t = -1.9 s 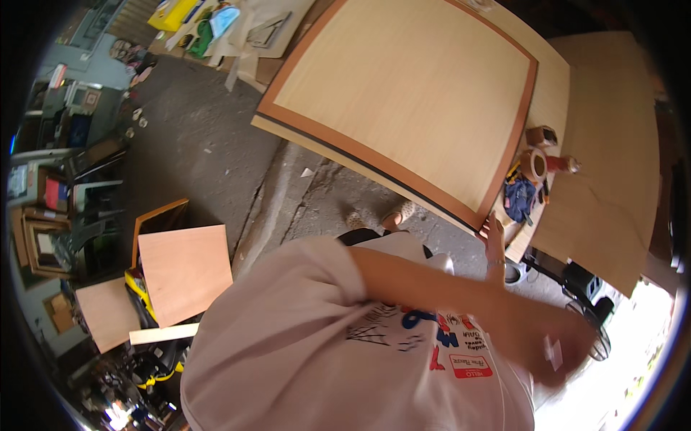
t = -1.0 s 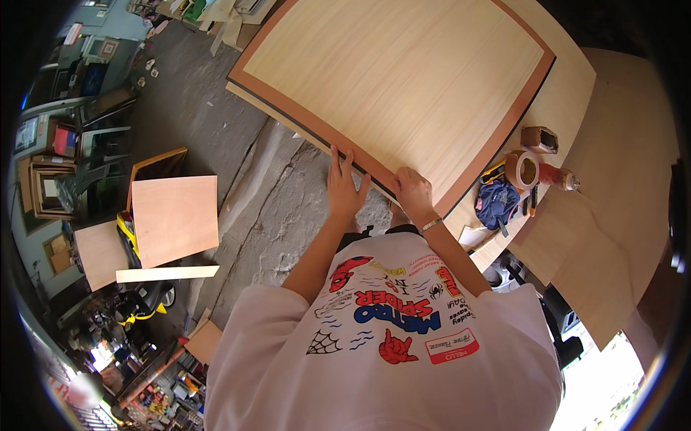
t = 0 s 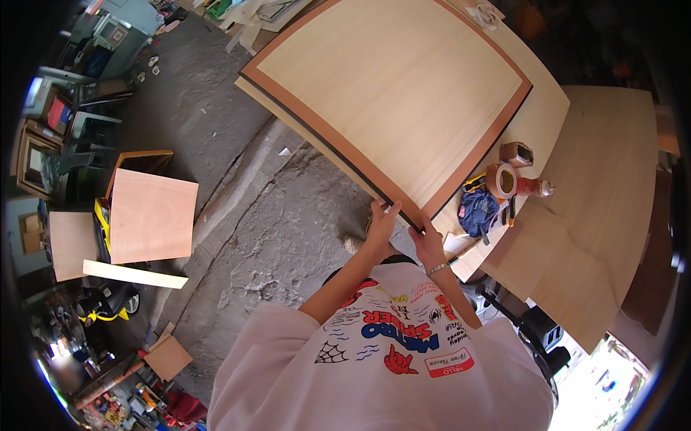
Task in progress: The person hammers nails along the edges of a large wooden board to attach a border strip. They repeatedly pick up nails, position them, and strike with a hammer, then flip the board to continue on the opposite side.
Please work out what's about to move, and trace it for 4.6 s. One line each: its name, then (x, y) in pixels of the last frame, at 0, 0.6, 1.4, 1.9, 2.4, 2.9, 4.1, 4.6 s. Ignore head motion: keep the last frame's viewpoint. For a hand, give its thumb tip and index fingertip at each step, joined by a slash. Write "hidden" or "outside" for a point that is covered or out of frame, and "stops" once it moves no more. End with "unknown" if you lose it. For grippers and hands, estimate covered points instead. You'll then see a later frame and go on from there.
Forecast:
large wooden board with brown border: (394, 88) (394, 88) (401, 83) (395, 70) (342, 59) (324, 59) (394, 92) (390, 82)
left hand: (397, 201)/(387, 199) (285, 123)/(267, 121) (237, 66)/(233, 71) (358, 155)/(359, 156) (228, 128)/(236, 131) (178, 114)/(190, 124) (275, 44)/(267, 48) (279, 49)/(281, 50)
right hand: (426, 216)/(421, 214) (430, 210)/(428, 215) (436, 224)/(441, 224) (452, 206)/(439, 206) (500, 72)/(507, 88) (457, 78)/(455, 102) (452, 195)/(441, 209) (455, 224)/(442, 231)

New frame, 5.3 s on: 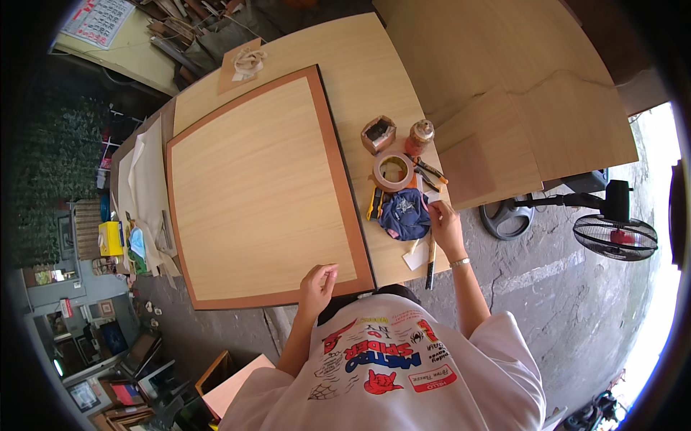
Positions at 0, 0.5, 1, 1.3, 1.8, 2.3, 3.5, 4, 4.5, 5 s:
left hand: (333, 271)/(334, 268) (316, 285)/(318, 283) (287, 284)/(290, 283) (293, 254)/(297, 251) (331, 244)/(335, 241) (339, 246)/(343, 243) (354, 278)/(357, 275) (342, 285)/(344, 282) (326, 290)/(329, 285) (277, 269)/(281, 267)
right hand: (431, 209)/(431, 208) (392, 153)/(391, 150) (587, 263)/(565, 255) outside outside outside (409, 207)/(408, 202) (405, 201)/(406, 194) (414, 194)/(415, 191) (330, 231)/(330, 227)

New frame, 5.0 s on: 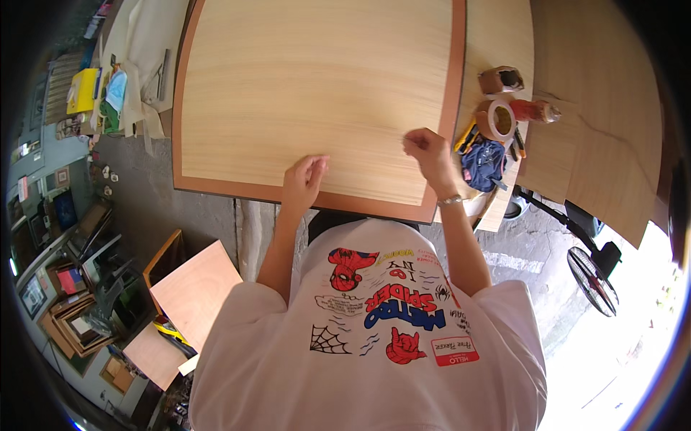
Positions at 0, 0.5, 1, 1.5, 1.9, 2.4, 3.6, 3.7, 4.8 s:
bunch of small nails: (410, 144) (351, 124) stops
left hand: (322, 161)/(325, 159) (328, 139)/(331, 131) (343, 128)/(344, 126) (351, 133)/(354, 125) (354, 162)/(359, 156) (287, 133)/(286, 130) (286, 141)/(286, 140) (286, 140)/(287, 139) (300, 131)/(303, 125)
right hand: (406, 141)/(407, 136) (373, 131)/(372, 127) (387, 135)/(384, 131) (387, 144)/(375, 146) (362, 159)/(358, 174) (384, 147)/(384, 142) (359, 143)/(360, 139) (368, 138)/(369, 135) (340, 157)/(341, 148)

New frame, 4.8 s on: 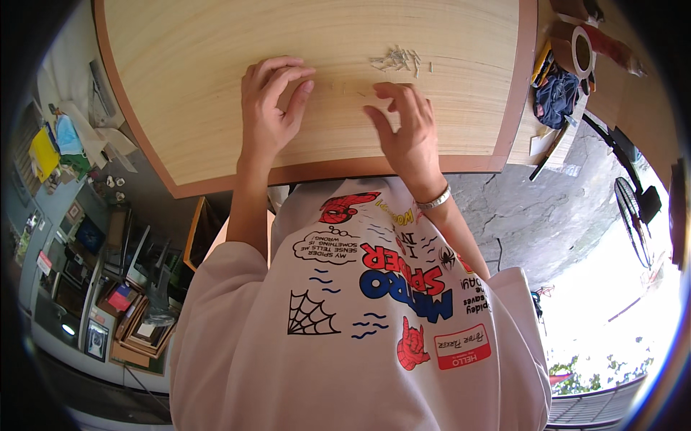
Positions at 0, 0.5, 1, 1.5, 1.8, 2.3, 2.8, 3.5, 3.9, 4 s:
left hand: (308, 81)/(311, 72) (373, 61)/(374, 49) (359, 53)/(362, 46) (303, 54)/(306, 48) (279, 71)/(283, 64) (343, 105)/(371, 122) (274, 105)/(274, 96) (393, 122)/(388, 114) (353, 106)/(347, 103) (347, 103)/(339, 101)
right hand: (380, 106)/(380, 94) (448, 92)/(447, 87) (424, 60)/(420, 48) (425, 58)/(428, 56) (437, 50)/(438, 48) (401, 124)/(400, 111) (413, 73)/(417, 70) (402, 116)/(405, 115) (419, 83)/(417, 72) (416, 77)/(413, 67)

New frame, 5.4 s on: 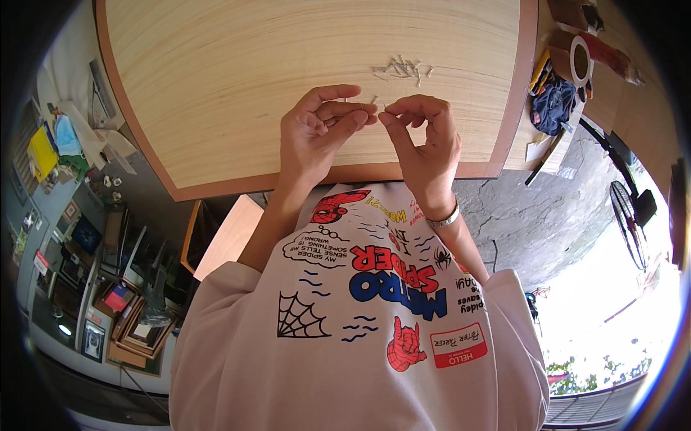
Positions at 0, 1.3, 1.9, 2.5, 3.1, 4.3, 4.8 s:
left hand: (360, 114)/(356, 91) (337, 135)/(333, 129) (328, 93)/(322, 88) (372, 68)/(372, 66) (294, 87)/(292, 86) (274, 102)/(270, 101) (283, 104)/(281, 104)
right hand: (385, 115)/(403, 105) (371, 144)/(375, 130) (399, 91)/(391, 78) (420, 75)/(420, 67) (408, 59)/(404, 58) (413, 59)/(414, 57) (372, 92)/(371, 88)

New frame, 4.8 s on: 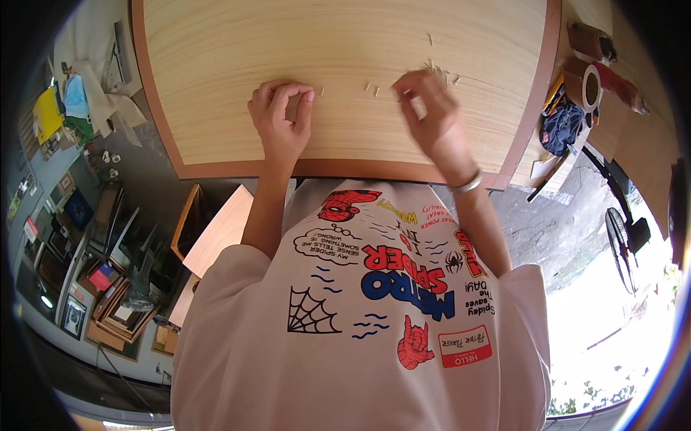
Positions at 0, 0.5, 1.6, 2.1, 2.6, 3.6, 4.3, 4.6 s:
bunch of small nails: (437, 71) (437, 71) (446, 78) (452, 78) (573, 125) hidden hidden hidden
left hand: (310, 92)/(308, 91) (310, 93)/(307, 89) (431, 78)/(432, 71) (431, 77)/(435, 71) (433, 80)/(437, 75) (410, 73)/(412, 70) (439, 73)/(438, 73) (432, 66)/(430, 67)
right hand: (401, 91)/(401, 87) (391, 84)/(387, 78) (434, 90)/(445, 68) (443, 83)/(446, 77) (558, 115)/(560, 115) (448, 89)/(452, 85) (561, 124)/(562, 124) (562, 118)/(563, 115)

